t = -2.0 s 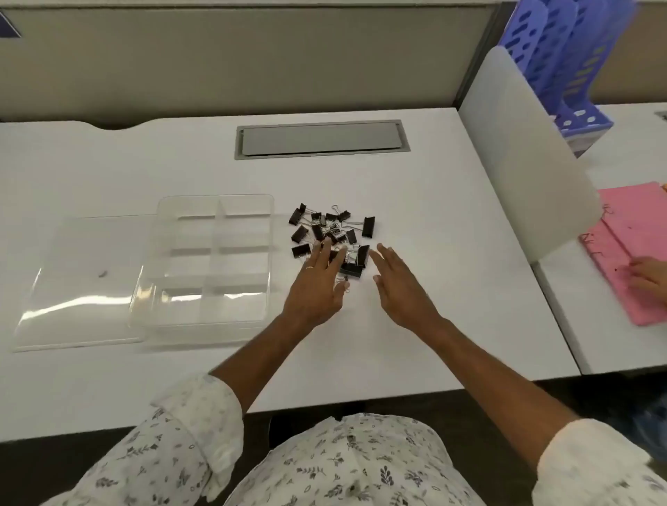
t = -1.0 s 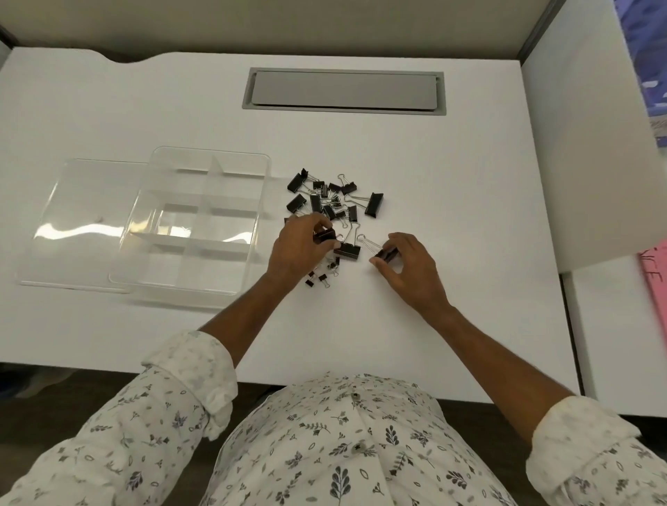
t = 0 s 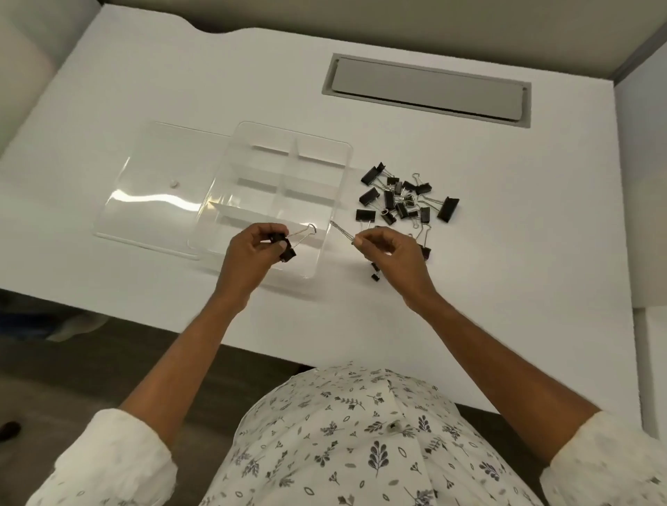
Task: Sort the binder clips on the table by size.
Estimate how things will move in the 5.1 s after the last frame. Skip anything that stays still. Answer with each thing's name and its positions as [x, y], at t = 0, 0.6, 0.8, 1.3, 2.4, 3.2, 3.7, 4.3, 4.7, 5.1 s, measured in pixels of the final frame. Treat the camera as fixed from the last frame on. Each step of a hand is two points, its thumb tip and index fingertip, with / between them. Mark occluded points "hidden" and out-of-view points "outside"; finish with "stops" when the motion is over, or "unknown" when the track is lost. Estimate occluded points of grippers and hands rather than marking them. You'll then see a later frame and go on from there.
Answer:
large black binder clip: [285, 248] [270, 250] [270, 246] [313, 244] [422, 313] [422, 313] [422, 313] [422, 313] [420, 314] [457, 317]
large black binder clip: [360, 242] [318, 244] [320, 242] [358, 242] [474, 318] [525, 329] stops
large black binder clip: [425, 252] [425, 252] [425, 252] [425, 252] [425, 252] [464, 263] [473, 289] [474, 289] [476, 281] [515, 286]
large black binder clip: hidden [382, 238] [382, 238] [382, 238] [382, 238] [376, 237] [375, 228] [426, 283] [425, 285] [466, 285]
left hand: [281, 247]/[284, 231] [274, 249]/[270, 229] [270, 248]/[269, 226] [310, 244]/[305, 217] [409, 280]/[408, 260] [385, 253]/[379, 228] [375, 241]/[382, 220] [434, 283]/[431, 268] [419, 311]/[423, 285] [452, 321]/[460, 294]
right hand: [358, 240]/[358, 241] [309, 250]/[316, 242] [312, 247]/[319, 237] [355, 250]/[367, 238] [458, 303]/[465, 287] [457, 276]/[461, 250] [480, 308]/[453, 278] [483, 305]/[469, 277] [435, 318]/[443, 284] [478, 318]/[484, 285]

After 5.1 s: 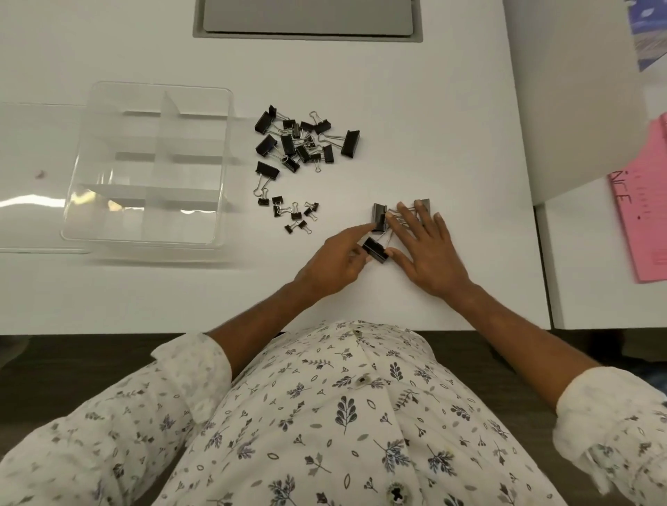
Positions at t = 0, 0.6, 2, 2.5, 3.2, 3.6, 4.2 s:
large black binder clip: [350, 144] [349, 144] hidden [404, 256] stops
left hand: [367, 255]/[371, 227] [292, 249]/[281, 222] [292, 256]/[287, 224] [283, 257]/[281, 247] [279, 254]/[275, 247] [265, 251]/[271, 241] [262, 237]/[254, 214]
right hand: [392, 247]/[395, 213] [350, 165]/[349, 141] [371, 252]/[372, 241] [310, 258]/[309, 234] [300, 264]/[306, 231] [306, 272]/[306, 239] [295, 229]/[292, 208]

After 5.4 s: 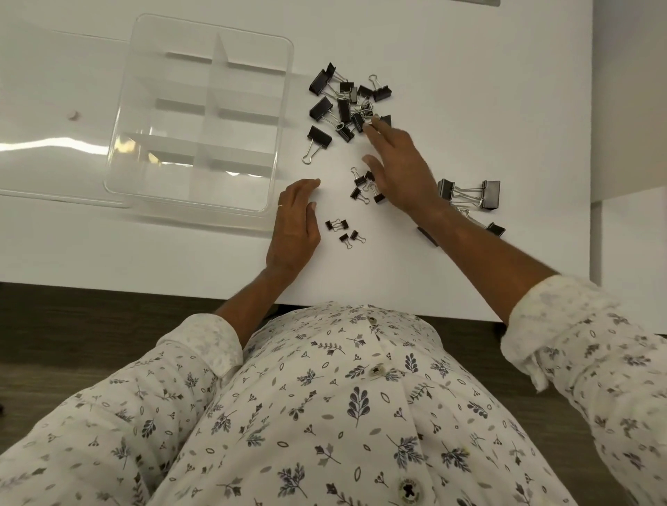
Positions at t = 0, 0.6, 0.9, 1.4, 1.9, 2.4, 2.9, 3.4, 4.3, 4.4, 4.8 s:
medium-large black binder clip: [319, 137] [319, 137] [319, 137] [319, 137] [319, 137] [319, 137] [322, 147] [324, 141] [442, 141] stops
medium-large black binder clip: [321, 108] [321, 108] [321, 108] [321, 108] [321, 108] [321, 108] [315, 108] [367, 88] [486, 126] stops
medium-large black binder clip: [319, 82] [319, 82] [319, 82] [319, 82] [319, 82] [319, 82] [319, 82] [319, 82] [319, 82] [319, 82] [328, 105]
medium black binder clip: [386, 121] [391, 136] [390, 119] [391, 120] [399, 129] [405, 136] [399, 128] [399, 128] [399, 128] [399, 128] hidden
left hand: [307, 205]/[314, 184] [310, 207]/[317, 186] [309, 207]/[317, 186] [309, 206]/[317, 188] [309, 206]/[318, 187] [331, 149]/[324, 125] [329, 149]/[322, 144] [341, 129]/[327, 131] [420, 116]/[423, 102] [367, 114]/[371, 89] [320, 125]/[320, 98]
right hand: [369, 157]/[369, 132] [390, 162]/[385, 150] [393, 143]/[388, 142] [368, 180]/[365, 175] [379, 142]/[378, 123] [394, 149]/[397, 128] [321, 115]/[315, 94] [369, 94]/[365, 81] [499, 113]/[492, 99] [474, 107]/[462, 94] [386, 109]/[365, 90]

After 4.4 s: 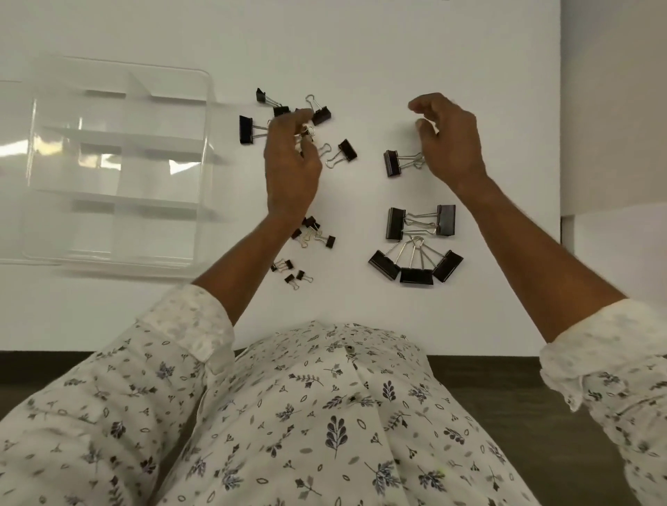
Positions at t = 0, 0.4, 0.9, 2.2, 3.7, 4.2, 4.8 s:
medium-large black binder clip: [246, 129] [256, 139] [261, 146] [401, 133] [396, 135] stops
medium-large black binder clip: [282, 141] [282, 141] [288, 150] [439, 173] stops
medium black binder clip: [347, 150] hidden hidden hidden [348, 143] [330, 162] [345, 179]
medium black binder clip: [305, 150] [305, 150] [305, 150] [305, 150] [336, 160] [310, 171] [310, 175]
left hand: [298, 147]/[301, 118] [255, 159]/[253, 127] [267, 157]/[263, 140] [381, 139]/[405, 110] [308, 188]/[285, 172] [295, 192]/[277, 168] [298, 181]/[300, 166]
right hand: [420, 126]/[407, 111] [326, 134]/[302, 115] [284, 160]/[275, 129] [437, 170]/[452, 155] [343, 140]/[353, 142] [310, 157]/[326, 172] [349, 186]/[345, 169]

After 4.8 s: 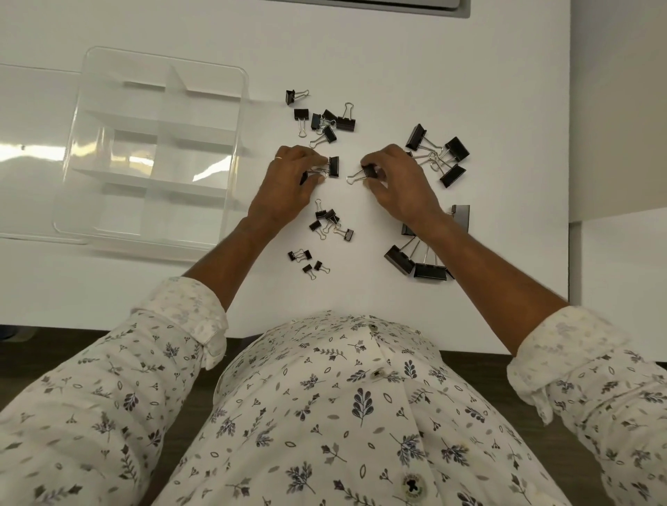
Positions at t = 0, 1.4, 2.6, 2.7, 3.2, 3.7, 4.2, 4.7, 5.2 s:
medium black binder clip: [370, 171] [329, 188] stops
medium black binder clip: [345, 124] [363, 152] [350, 184] stops
medium-small black binder clip: [329, 135] [329, 135] [329, 135] [327, 134] [365, 126] [357, 124] [354, 125] [351, 126] [341, 127]
left hand: [320, 176]/[322, 162] [327, 184]/[317, 143] [298, 165]/[305, 140] [301, 153]/[305, 131] [315, 137]/[317, 122] [307, 139]/[298, 113] [287, 118]/[290, 94] [285, 145]/[294, 115] [277, 183]/[286, 168]
right hand: [368, 183]/[365, 167] [350, 159]/[359, 147] [339, 159]/[334, 143] [341, 151]/[331, 135] [366, 136]/[366, 126] [355, 137]/[360, 122] [332, 136]/[321, 115] [347, 139]/[349, 119] [339, 202]/[334, 191]

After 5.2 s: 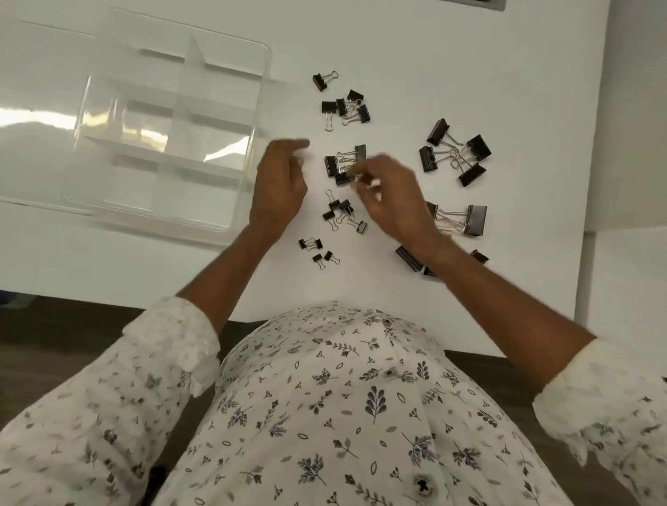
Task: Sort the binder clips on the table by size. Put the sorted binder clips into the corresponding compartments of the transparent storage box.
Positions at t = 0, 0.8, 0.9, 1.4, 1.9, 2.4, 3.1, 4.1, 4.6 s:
pair of tiny black binder clips: [311, 244] [302, 245] [301, 245] [304, 242] [301, 244] [301, 243] [309, 242] [209, 212] [185, 197]
pair of tiny black binder clips: [323, 257] [336, 248] [337, 245] [345, 244] [349, 246] [351, 250] hidden [289, 214] [212, 203]
left hand: [295, 168]/[305, 153] [303, 251]/[304, 242] [302, 251]/[303, 243] [299, 251]/[304, 233] [305, 251]/[295, 216] [294, 247]/[289, 224] [302, 239]/[307, 224] [211, 197]/[219, 193] [126, 165]/[163, 163]
right hand: [357, 192]/[352, 180] [334, 257]/[334, 250] [336, 255]/[335, 248] [352, 243]/[357, 238] [340, 254]/[348, 247] [337, 257]/[351, 251] [348, 258]/[355, 256] [290, 181]/[273, 207] [217, 136]/[195, 131]

